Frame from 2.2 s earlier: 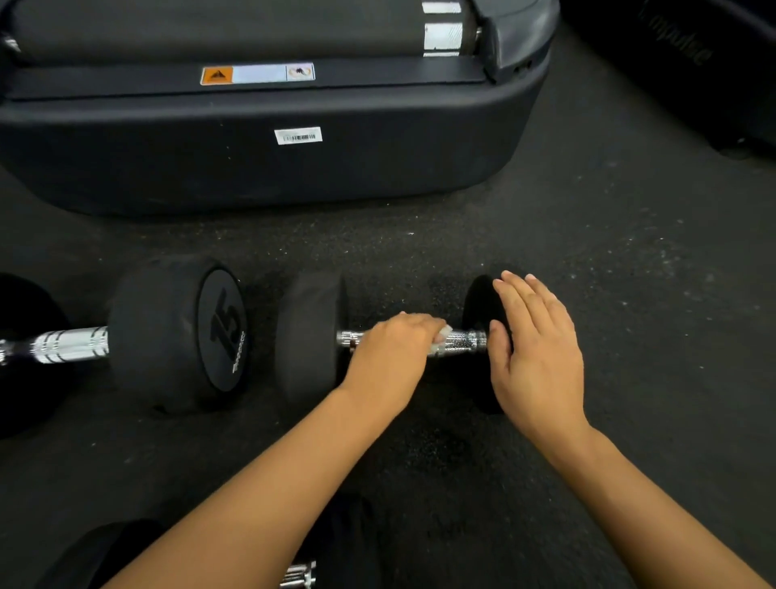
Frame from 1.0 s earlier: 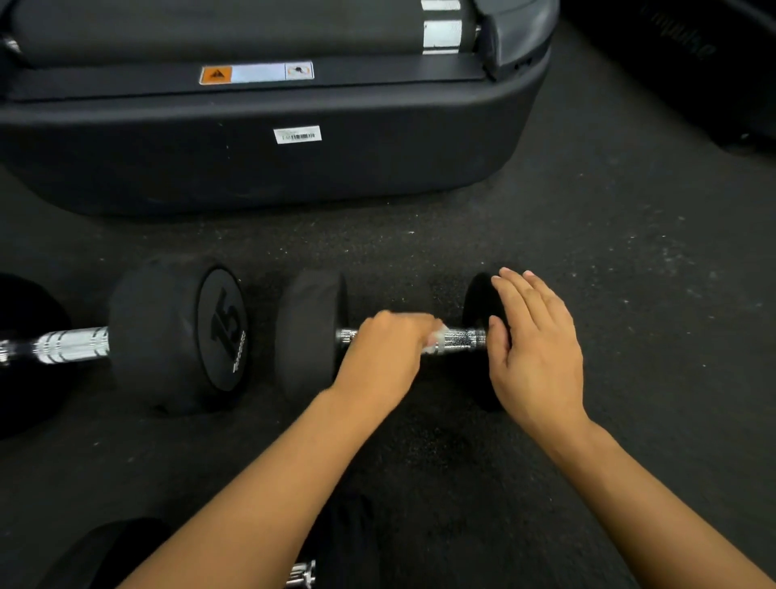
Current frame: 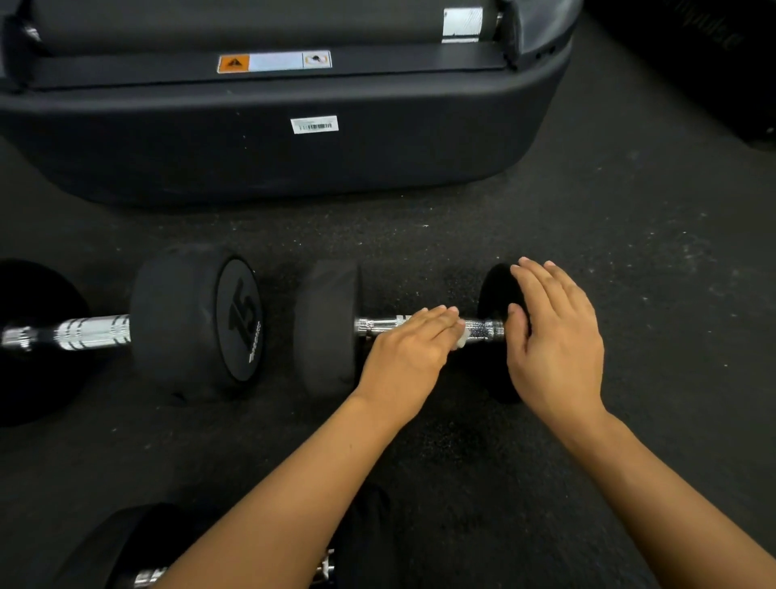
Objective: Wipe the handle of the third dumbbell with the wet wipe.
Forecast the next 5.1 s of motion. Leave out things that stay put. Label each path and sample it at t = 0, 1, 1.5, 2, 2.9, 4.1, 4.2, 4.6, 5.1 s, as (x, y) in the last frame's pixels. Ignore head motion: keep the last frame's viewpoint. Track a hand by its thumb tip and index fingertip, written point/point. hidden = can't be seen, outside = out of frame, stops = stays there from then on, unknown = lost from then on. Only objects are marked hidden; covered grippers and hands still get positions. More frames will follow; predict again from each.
white wet wipe: (458, 334) (459, 325) (454, 326) (459, 329) (484, 320) (489, 322) (488, 322) (487, 336) (488, 321)
left hand: (445, 346)/(454, 328) (444, 325)/(460, 312) (427, 349)/(438, 329) (437, 342)/(449, 326) (481, 307)/(481, 314) (483, 307)/(477, 312) (480, 309)/(476, 319) (467, 345)/(481, 324) (481, 305)/(469, 309)

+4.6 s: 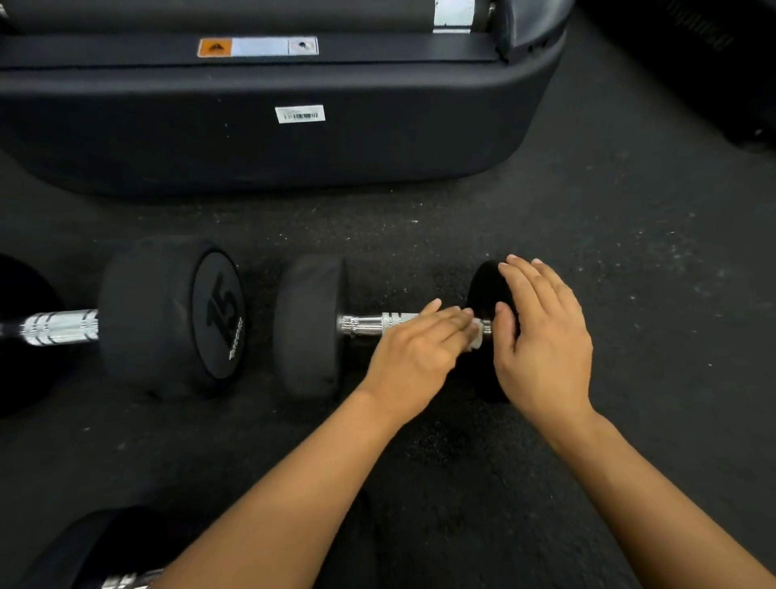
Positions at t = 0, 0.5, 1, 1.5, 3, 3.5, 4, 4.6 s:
white wet wipe: (474, 334) (476, 318) (475, 332) (476, 333) (477, 336) (483, 334) (479, 324) (426, 322)
left hand: (454, 343)/(469, 322) (469, 303)/(457, 307) (453, 342)/(467, 320) (454, 336)/(466, 321) (459, 340)/(472, 318) (467, 337)/(475, 317) (456, 346)/(466, 317) (429, 348)/(435, 262)
right hand: (505, 299)/(507, 263) (505, 301)/(508, 264) (505, 297)/(507, 261) (506, 299)/(509, 262) (506, 297)/(507, 262) (506, 298)/(508, 263) (500, 292)/(503, 261) (436, 328)/(435, 313)

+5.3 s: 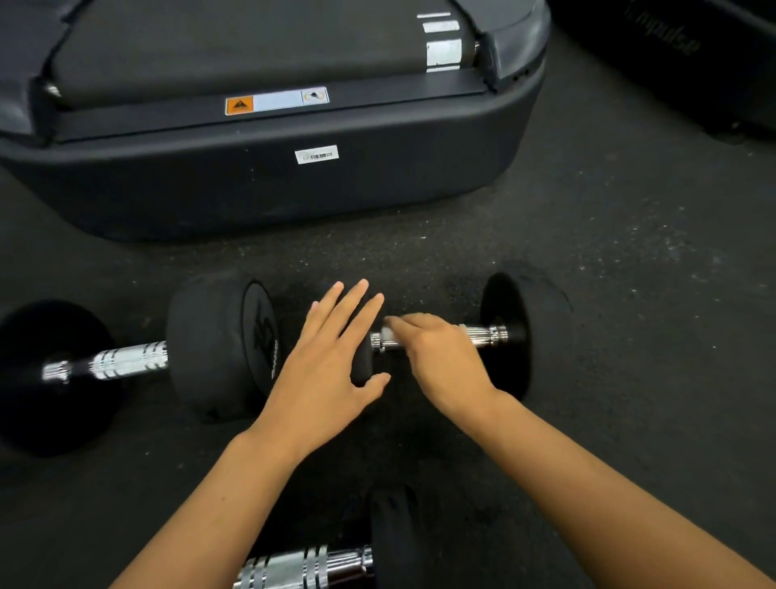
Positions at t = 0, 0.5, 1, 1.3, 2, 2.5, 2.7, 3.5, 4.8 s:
white wet wipe: (390, 334) (390, 346) (384, 345) (386, 348) (414, 342) (389, 334) (391, 329) (382, 348) (391, 338)
right hand: (406, 343)/(389, 314) (413, 364)/(390, 332) (406, 359)/(385, 332) (414, 360)/(392, 334) (434, 354)/(410, 331) (387, 325)/(385, 327) (398, 322)/(385, 321) (395, 357)/(379, 332) (393, 332)/(380, 327)

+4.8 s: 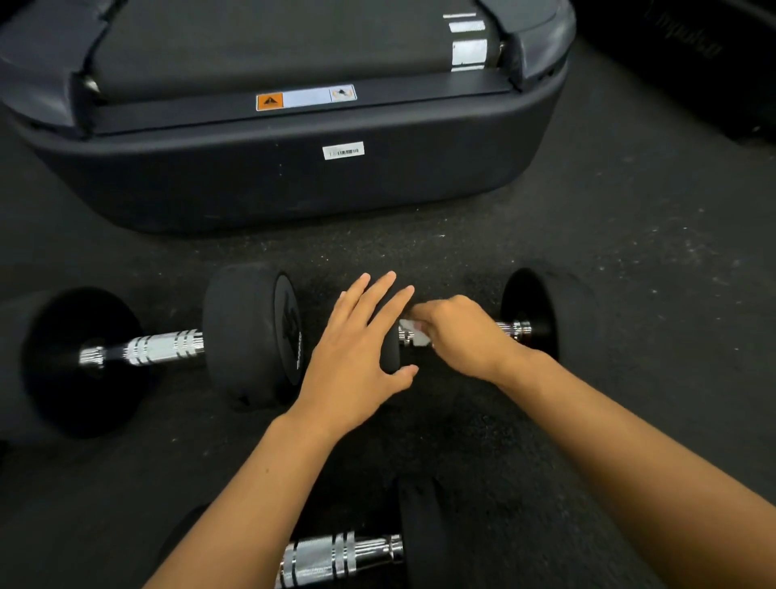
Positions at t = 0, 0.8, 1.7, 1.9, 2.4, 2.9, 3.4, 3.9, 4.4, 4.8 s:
white wet wipe: (415, 332) (406, 337) (427, 331) (450, 339) (483, 322) (484, 333) (518, 334) (510, 314) (523, 336) (518, 324)
left hand: (419, 363)/(414, 279) (419, 353)/(412, 271) (421, 355)/(412, 271) (436, 358)/(416, 271) (467, 333)/(466, 319) (466, 350)/(477, 321) (507, 340)/(515, 329) (512, 304)/(511, 311) (506, 340)/(518, 331) (504, 325)/(512, 322)
right hand: (417, 326)/(403, 321) (427, 352)/(401, 319) (443, 334)/(412, 306) (473, 345)/(436, 321) (516, 309)/(509, 276) (542, 314)/(542, 276) (544, 307)/(540, 274) (544, 303)/(539, 272) stops

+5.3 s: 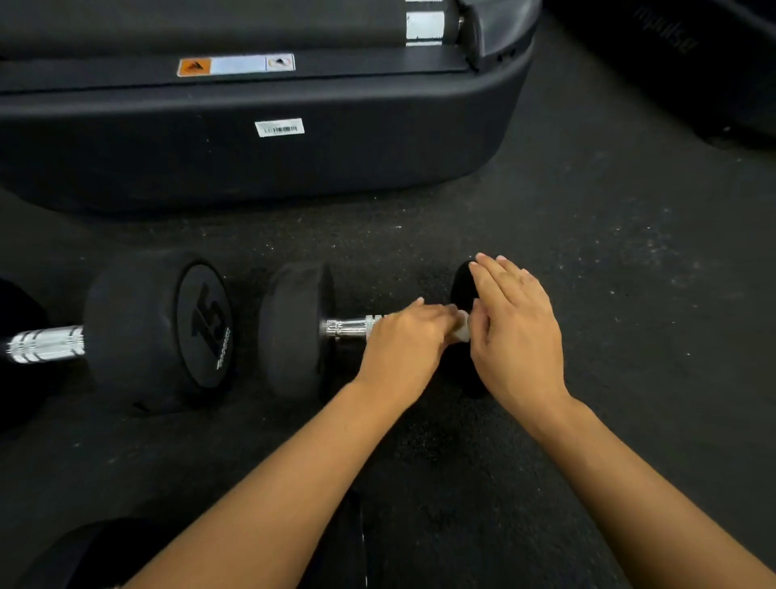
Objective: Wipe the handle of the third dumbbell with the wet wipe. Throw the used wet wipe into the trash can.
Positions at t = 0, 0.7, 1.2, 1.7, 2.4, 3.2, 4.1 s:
white wet wipe: (460, 327) (455, 315) (455, 330) (455, 315) (429, 321) (412, 340) hidden
left hand: (447, 333)/(456, 319) (444, 306)/(447, 304) (437, 343)/(446, 321) (443, 312)/(442, 310) (415, 349)/(416, 323) (409, 365)/(401, 321) unknown
right hand: (483, 298)/(480, 265) (483, 290)/(478, 260) (482, 292)/(480, 261) (483, 297)/(480, 263) (482, 296)/(478, 265) (411, 373)/(409, 337) unknown

